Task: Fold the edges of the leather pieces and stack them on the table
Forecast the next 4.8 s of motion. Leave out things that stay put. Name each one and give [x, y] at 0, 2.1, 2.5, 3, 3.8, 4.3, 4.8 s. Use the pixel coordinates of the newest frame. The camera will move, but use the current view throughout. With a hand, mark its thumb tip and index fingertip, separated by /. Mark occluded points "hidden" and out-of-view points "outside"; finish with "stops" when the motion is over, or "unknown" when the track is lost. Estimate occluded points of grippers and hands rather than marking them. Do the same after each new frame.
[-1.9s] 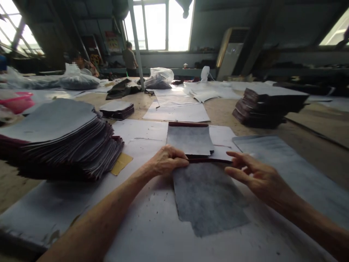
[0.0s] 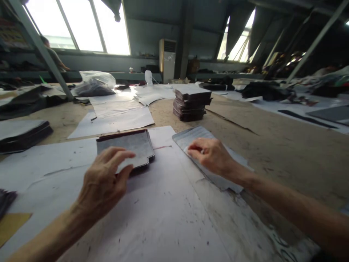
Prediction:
grey-backed maroon leather piece: [210, 149] [230, 219] [166, 226] [165, 239] [161, 246] [165, 243] [163, 242]
left hand: [130, 163]/[135, 157] [180, 151]/[188, 174] [142, 205]/[148, 198] [138, 200]/[148, 196] [134, 211]/[150, 209] [131, 211]/[147, 214] [132, 211]/[149, 210]
right hand: [190, 151]/[189, 152] [221, 193]/[224, 209] outside [172, 193]/[163, 187] [171, 198]/[164, 199] [179, 196]/[165, 196] [175, 190]/[159, 193]

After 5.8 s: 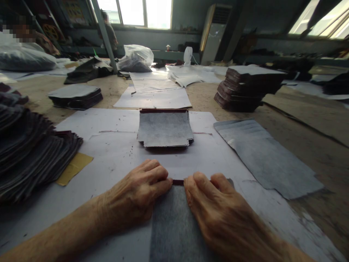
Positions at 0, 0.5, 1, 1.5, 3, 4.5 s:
grey-backed maroon leather piece: [183, 227] [183, 219] [183, 222] [190, 236] [224, 225] [221, 236]
left hand: [160, 185]/[172, 192] [146, 180]/[163, 187] [149, 190]/[150, 202] [151, 189]/[153, 200] [217, 183]/[233, 192] [202, 194]/[224, 189]
right hand: [202, 200]/[187, 189] [188, 189]/[169, 185] [189, 189]/[160, 179] [200, 202]/[177, 194] [260, 204]/[232, 190] [256, 200]/[232, 191]

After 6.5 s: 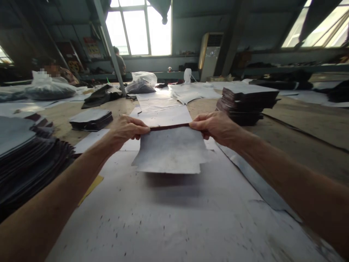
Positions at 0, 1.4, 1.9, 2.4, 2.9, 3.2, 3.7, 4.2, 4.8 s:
grey-backed maroon leather piece: [262, 182] [262, 182] [262, 182] [260, 159] [266, 162] [259, 159] [303, 166] [269, 196] [201, 256]
left hand: [148, 130]/[148, 133] [165, 132]/[167, 130] [185, 127]/[182, 117] [257, 197]/[269, 192] [258, 195]/[270, 187] [261, 195]/[268, 186] [259, 194]/[254, 180] [251, 182]/[247, 167] [182, 216]/[190, 194]

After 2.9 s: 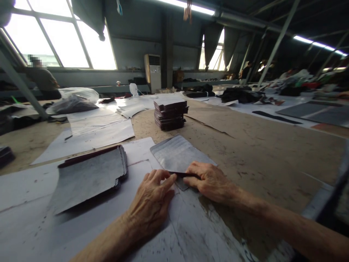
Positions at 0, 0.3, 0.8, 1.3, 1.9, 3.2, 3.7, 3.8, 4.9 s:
grey-backed maroon leather piece: [180, 156] [179, 155] [205, 150] [181, 186] outside outside outside outside outside
left hand: [170, 189]/[179, 178] [173, 188]/[178, 177] [174, 187]/[172, 176] [166, 180]/[166, 167] [93, 257]/[110, 221] outside/[101, 255] outside/[97, 239] outside/[84, 236] outside/[63, 255]
right hand: [186, 181]/[187, 181] [189, 167]/[188, 174] [208, 140]/[211, 145] unknown

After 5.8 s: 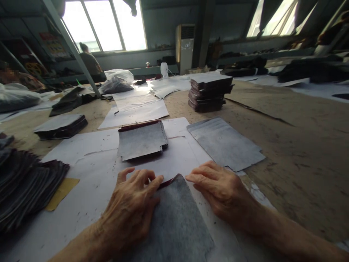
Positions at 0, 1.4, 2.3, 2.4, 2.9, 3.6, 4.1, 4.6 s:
grey-backed maroon leather piece: [172, 222] [180, 220] [165, 224] [165, 225] [155, 231] [139, 231] [137, 227] [135, 225]
left hand: [152, 193]/[166, 179] [164, 200]/[183, 180] [140, 192]/[154, 187] [139, 193]/[153, 188] [122, 193]/[137, 188] [121, 198]/[135, 190] [111, 200]/[126, 193] [114, 200]/[127, 194]
right hand: [200, 178]/[185, 179] [199, 187]/[184, 185] [200, 176]/[187, 175] [201, 173]/[188, 169] [183, 190]/[168, 186] [144, 194]/[137, 198] [142, 195]/[135, 196] [139, 194]/[125, 197]

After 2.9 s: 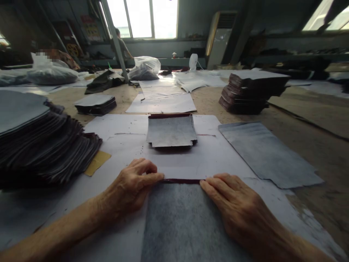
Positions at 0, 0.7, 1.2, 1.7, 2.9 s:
grey-backed maroon leather piece: [188, 226] [171, 220] [169, 216] [169, 214] [171, 217]
left hand: [154, 179]/[168, 177] [153, 183]/[166, 179] [143, 182]/[157, 180] [145, 183]/[157, 180] [143, 194]/[149, 198]
right hand: [221, 193]/[200, 184] [177, 185]/[166, 187] [175, 186]/[163, 185] [173, 184]/[157, 183] [172, 176]/[166, 179]

